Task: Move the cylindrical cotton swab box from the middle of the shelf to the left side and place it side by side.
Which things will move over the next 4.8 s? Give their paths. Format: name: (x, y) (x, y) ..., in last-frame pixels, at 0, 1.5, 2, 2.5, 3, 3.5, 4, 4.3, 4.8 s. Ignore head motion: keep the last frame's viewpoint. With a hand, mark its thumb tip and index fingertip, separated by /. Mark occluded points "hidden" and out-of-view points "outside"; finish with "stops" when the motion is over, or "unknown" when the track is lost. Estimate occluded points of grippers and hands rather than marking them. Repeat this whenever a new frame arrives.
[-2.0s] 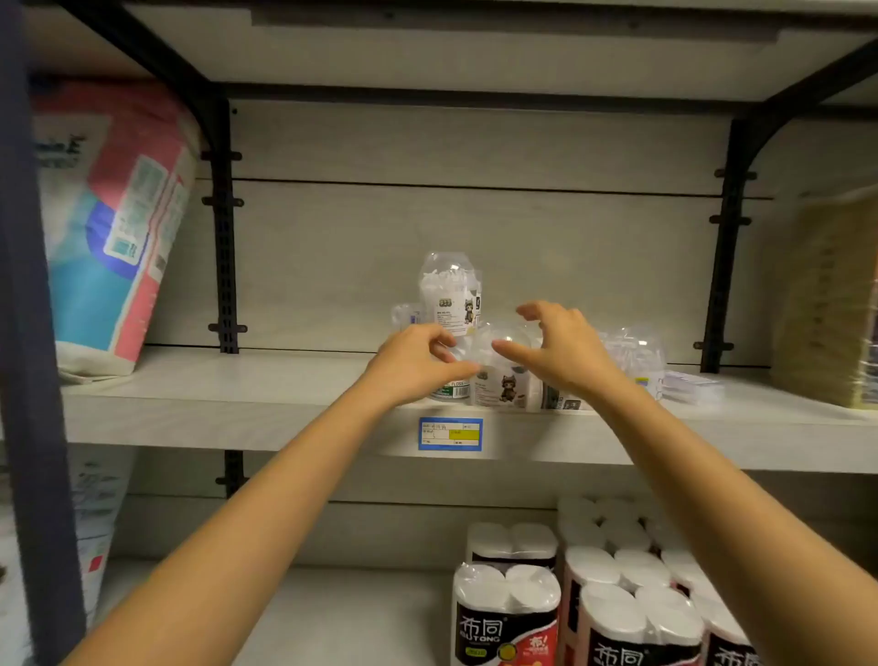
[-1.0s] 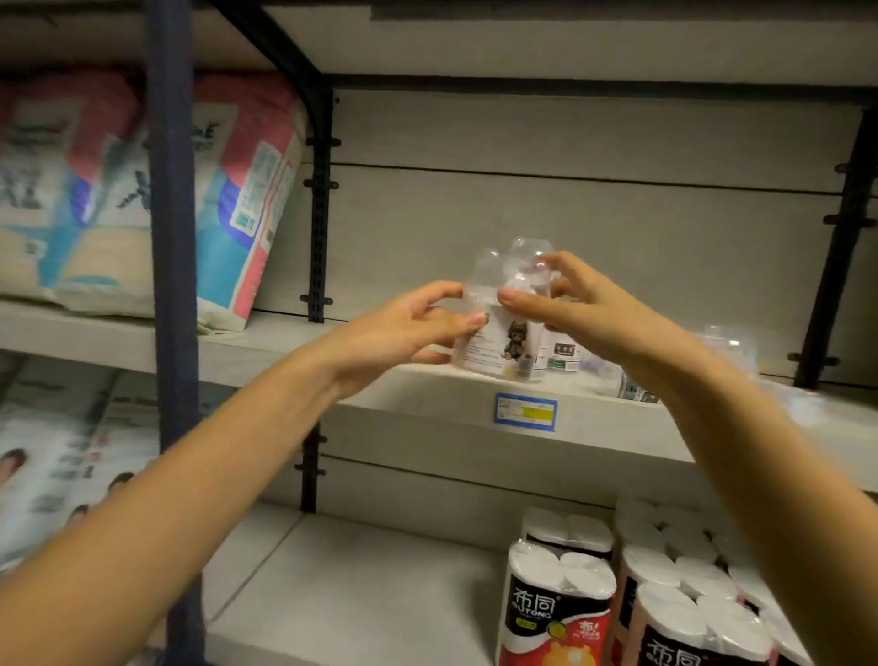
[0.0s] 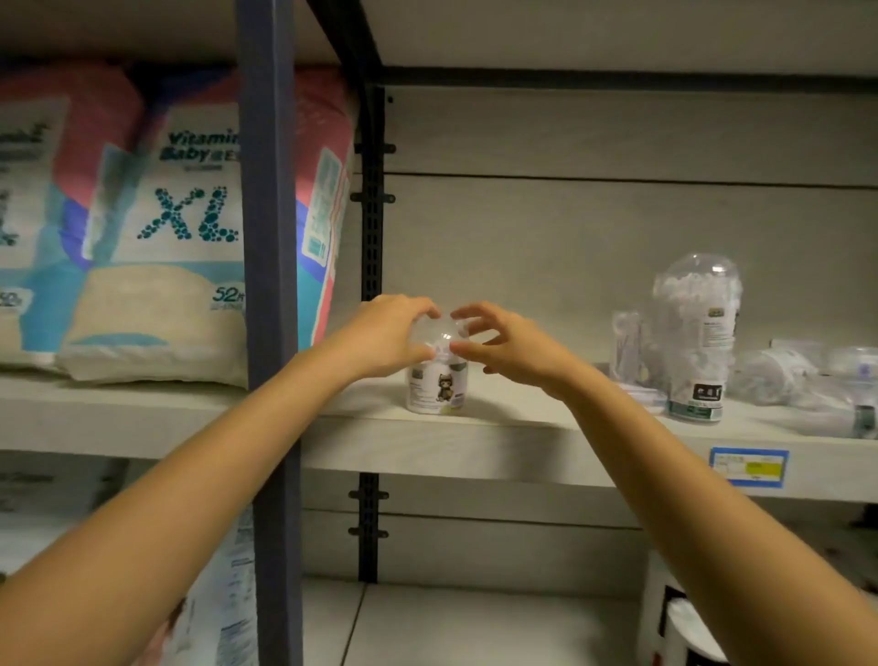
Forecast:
domed clear jar with green cartoon figure: (438, 368) (419, 348) stops
domed clear jar with green cartoon figure: (697, 301) (693, 301) (771, 308) (501, 305) (405, 363) (401, 360) (397, 351) stops
left hand: (441, 346)/(444, 305) (731, 302)/(668, 273) (804, 305)/(747, 280) (502, 306)/(487, 271) (402, 362)/(394, 306) (402, 347)/(407, 305) (499, 330)/(506, 335) (670, 396)/(668, 391) (733, 355)/(669, 322)
right hand: (448, 343)/(447, 313) (760, 319)/(706, 287) (854, 286)/(811, 274) (525, 286)/(523, 256) (407, 354)/(427, 317) (405, 347)/(415, 310) (554, 358)/(550, 362) (713, 424)/(711, 433) (676, 300)/(666, 266)

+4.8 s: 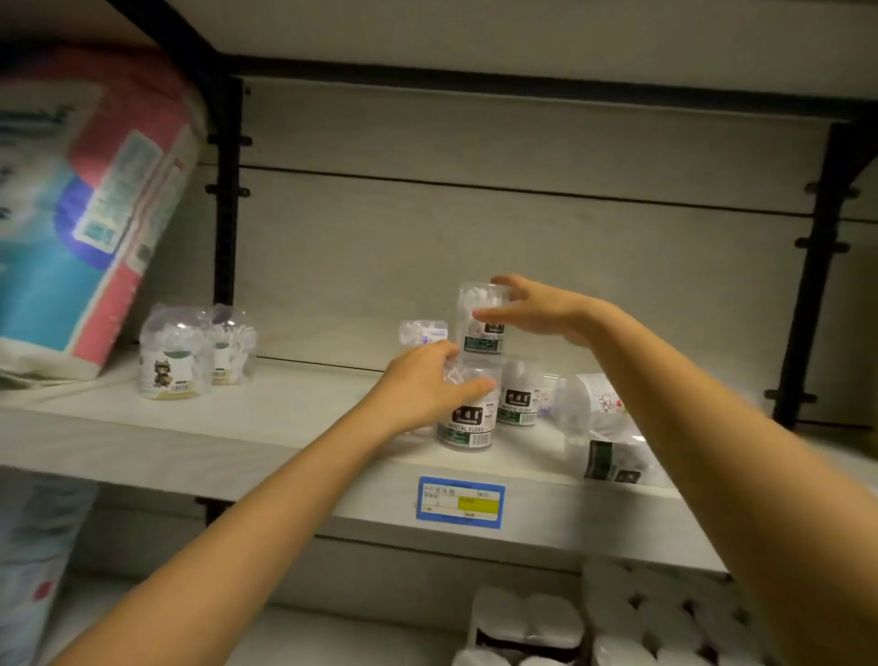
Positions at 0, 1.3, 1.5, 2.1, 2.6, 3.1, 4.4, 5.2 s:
clear cylindrical box with black-green label: (469, 408) (230, 382) (241, 386) (271, 375) (295, 366) stops
clear cylindrical box with black-green label: (481, 319) (290, 382) (295, 392) (323, 381) (337, 368) stops
clear cylindrical box with black-green label: hidden hidden hidden hidden hidden (437, 388) (512, 314) (350, 360)
clear cylindrical box with black-green label: (519, 393) (519, 393) (519, 393) (519, 393) (519, 393) (519, 393) (587, 313) (500, 338)
left hand: (495, 375)/(461, 336) (245, 348)/(249, 318) (252, 354)/(259, 329) (272, 347)/(287, 326) (297, 340)/(308, 319) (365, 400)/(369, 409) (552, 268)/(525, 279) (379, 317)/(380, 297)
right hand: (471, 312)/(489, 276) (267, 370)/(319, 330) (270, 383)/(325, 344) (326, 347)/(334, 336) (338, 328)/(348, 306) (559, 390)/(545, 392) (596, 282)/(574, 276) (522, 321)/(504, 266)

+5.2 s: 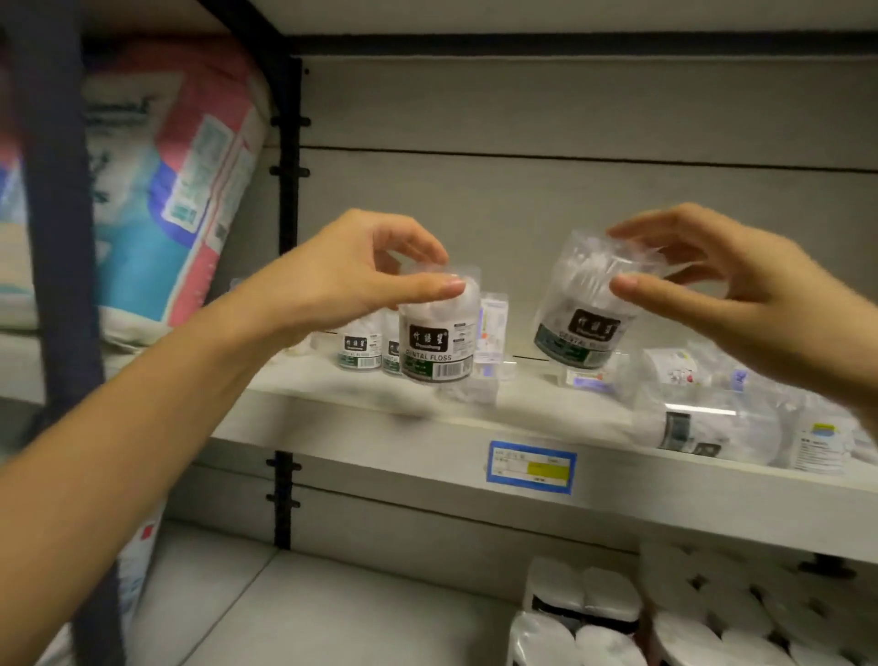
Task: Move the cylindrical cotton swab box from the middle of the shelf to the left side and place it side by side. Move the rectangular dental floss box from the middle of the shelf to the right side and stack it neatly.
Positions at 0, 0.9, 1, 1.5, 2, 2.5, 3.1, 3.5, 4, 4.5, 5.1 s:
clear cylindrical box with black-green label: (439, 324) (337, 351) (340, 349) (351, 342) stops
clear cylindrical box with black-green label: (593, 302) (392, 358) (396, 357) (407, 353) stops
rectangular floss box with purple label: (490, 328) (490, 328) (490, 328) (490, 328) (490, 328) (487, 329) (503, 352) (621, 422) outside outside outside
left hand: (471, 281)/(463, 264) (330, 320)/(347, 302) (333, 324)/(349, 305) (345, 317)/(355, 299) (412, 381)/(405, 391) (507, 296)/(480, 305) (470, 342)/(472, 316) (610, 437)/(586, 363) outside outside outside
right hand: (624, 282)/(598, 228) (408, 326)/(410, 304) (406, 334)/(407, 316) (414, 321)/(414, 296) (501, 476)/(496, 477) (564, 317)/(554, 320) (510, 400)/(519, 306) (649, 419)/(638, 365) outside outside outside

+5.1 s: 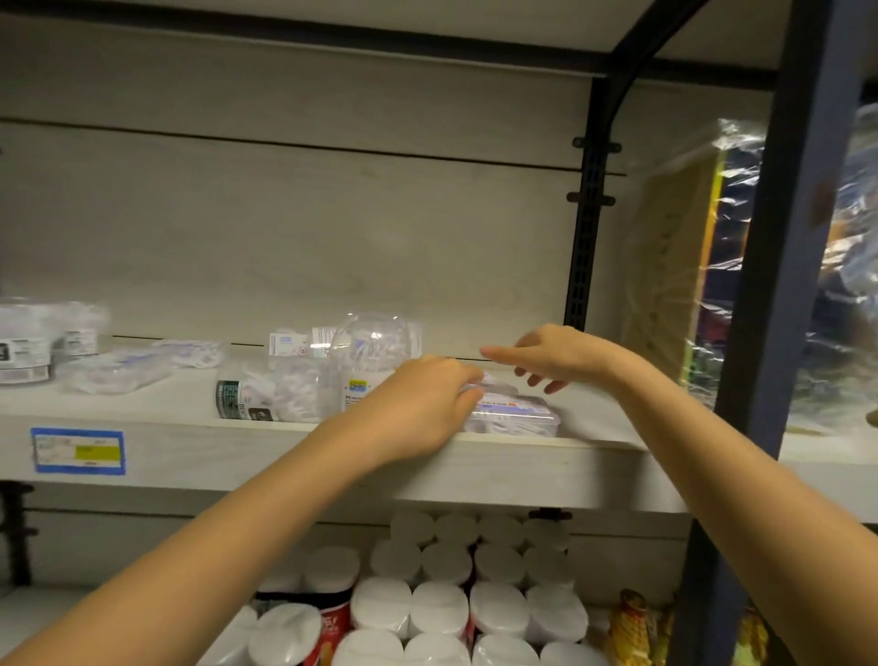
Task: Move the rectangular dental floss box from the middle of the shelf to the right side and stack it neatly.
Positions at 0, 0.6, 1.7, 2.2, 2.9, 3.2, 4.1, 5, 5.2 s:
rectangular floss box with purple label: (497, 384) (517, 337) (506, 381) stops
domed clear jar with white kitten label: (373, 363) (373, 363) (373, 363) (373, 363) (386, 315) (255, 326) outside outside outside
left hand: (480, 380)/(474, 401) (486, 375)/(485, 275) (487, 407)/(475, 382) (366, 315)/(332, 284) (399, 288)/(388, 302) (251, 303)/(282, 290) outside outside outside
right hand: (479, 350)/(505, 371) (528, 376)/(512, 296) (524, 414)/(497, 358) (413, 324)/(405, 296) (402, 253)/(402, 254) (255, 262)/(281, 247) outside outside outside

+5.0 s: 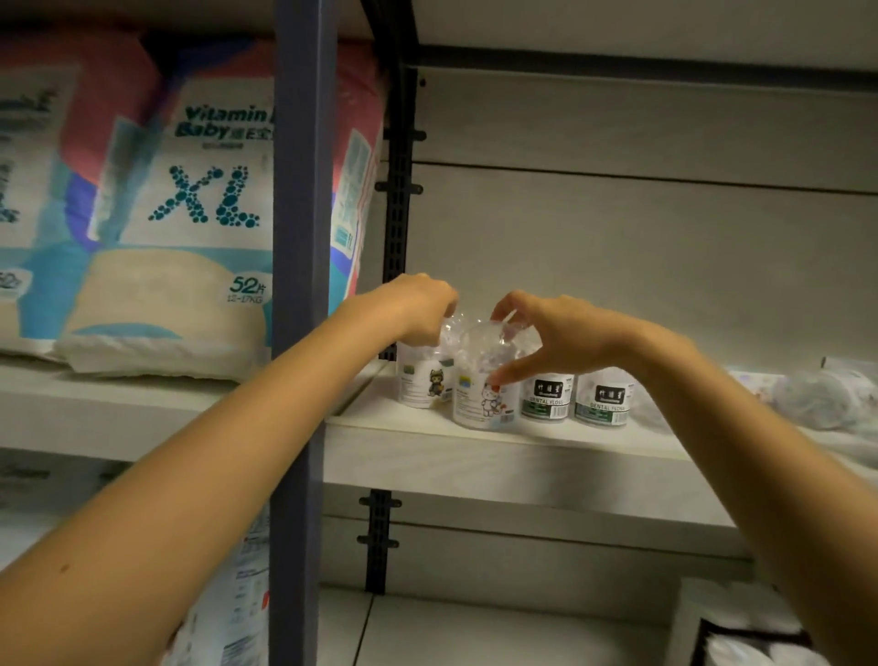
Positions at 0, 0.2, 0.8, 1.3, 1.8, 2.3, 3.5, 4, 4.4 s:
domed clear jar with green cartoon figure: (452, 335) (452, 335) (448, 354) hidden hidden hidden (609, 362) stops
domed clear jar with white kitten label: (487, 375) (494, 378) (498, 379) (489, 377) (471, 359) (481, 350) stops
rectangular floss box with purple label: (653, 409) (653, 409) (653, 409) (653, 409) hidden hidden (665, 418) (732, 381) (704, 378)
left hand: (436, 332)/(452, 306) (418, 337)/(433, 311) (463, 324)/(470, 321) (490, 302)/(487, 308) (475, 330)/(475, 314) (503, 273)/(505, 278) (688, 366)/(692, 367) (767, 395)/(716, 369) (710, 372)/(683, 369)
right hand: (485, 380)/(487, 317) (495, 381)/(491, 317) (483, 364)/(479, 321) (494, 354)/(487, 318) (473, 339)/(470, 312) (522, 303)/(513, 289) (649, 397)/(663, 403) (737, 355)/(722, 365) (737, 360)/(707, 360)

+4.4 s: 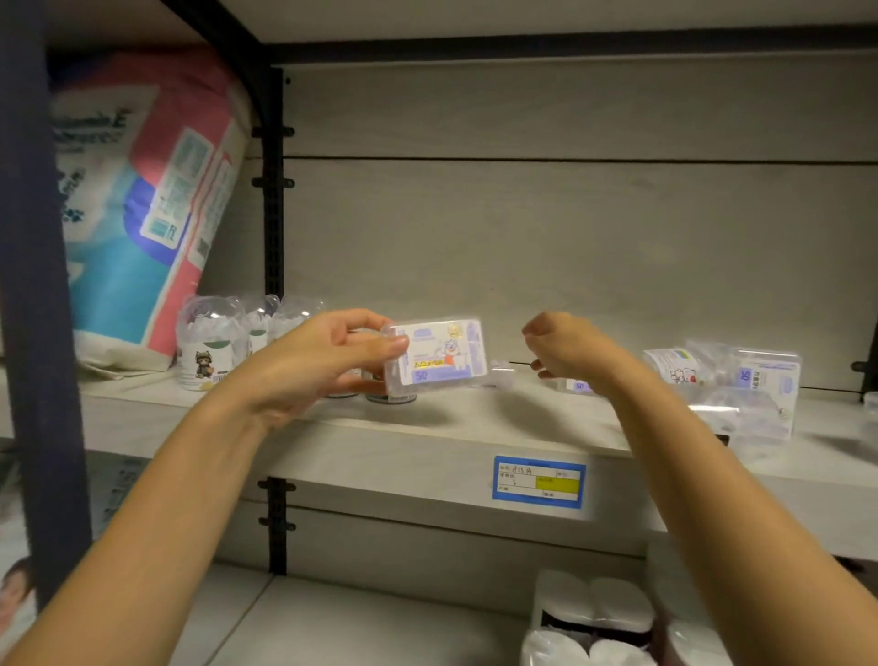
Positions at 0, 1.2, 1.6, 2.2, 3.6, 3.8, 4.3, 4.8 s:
rectangular floss box with purple label: (435, 353) (426, 396) (501, 408) outside outside outside outside outside
rectangular floss box with purple label: (495, 375) (549, 406) (733, 555) outside outside stops
rectangular floss box with purple label: (763, 389) (763, 389) (763, 389) (763, 389) (763, 389) (763, 389) (763, 389) (806, 380)
left hand: (410, 345)/(413, 344) (396, 386)/(412, 368) (440, 388)/(447, 356) outside outside outside (861, 366)/(867, 368) (811, 340)/(768, 306)
right hand: (536, 340)/(524, 342) (549, 459)/(533, 356) (734, 632)/(699, 472) outside outside outside outside (795, 355)/(761, 308)

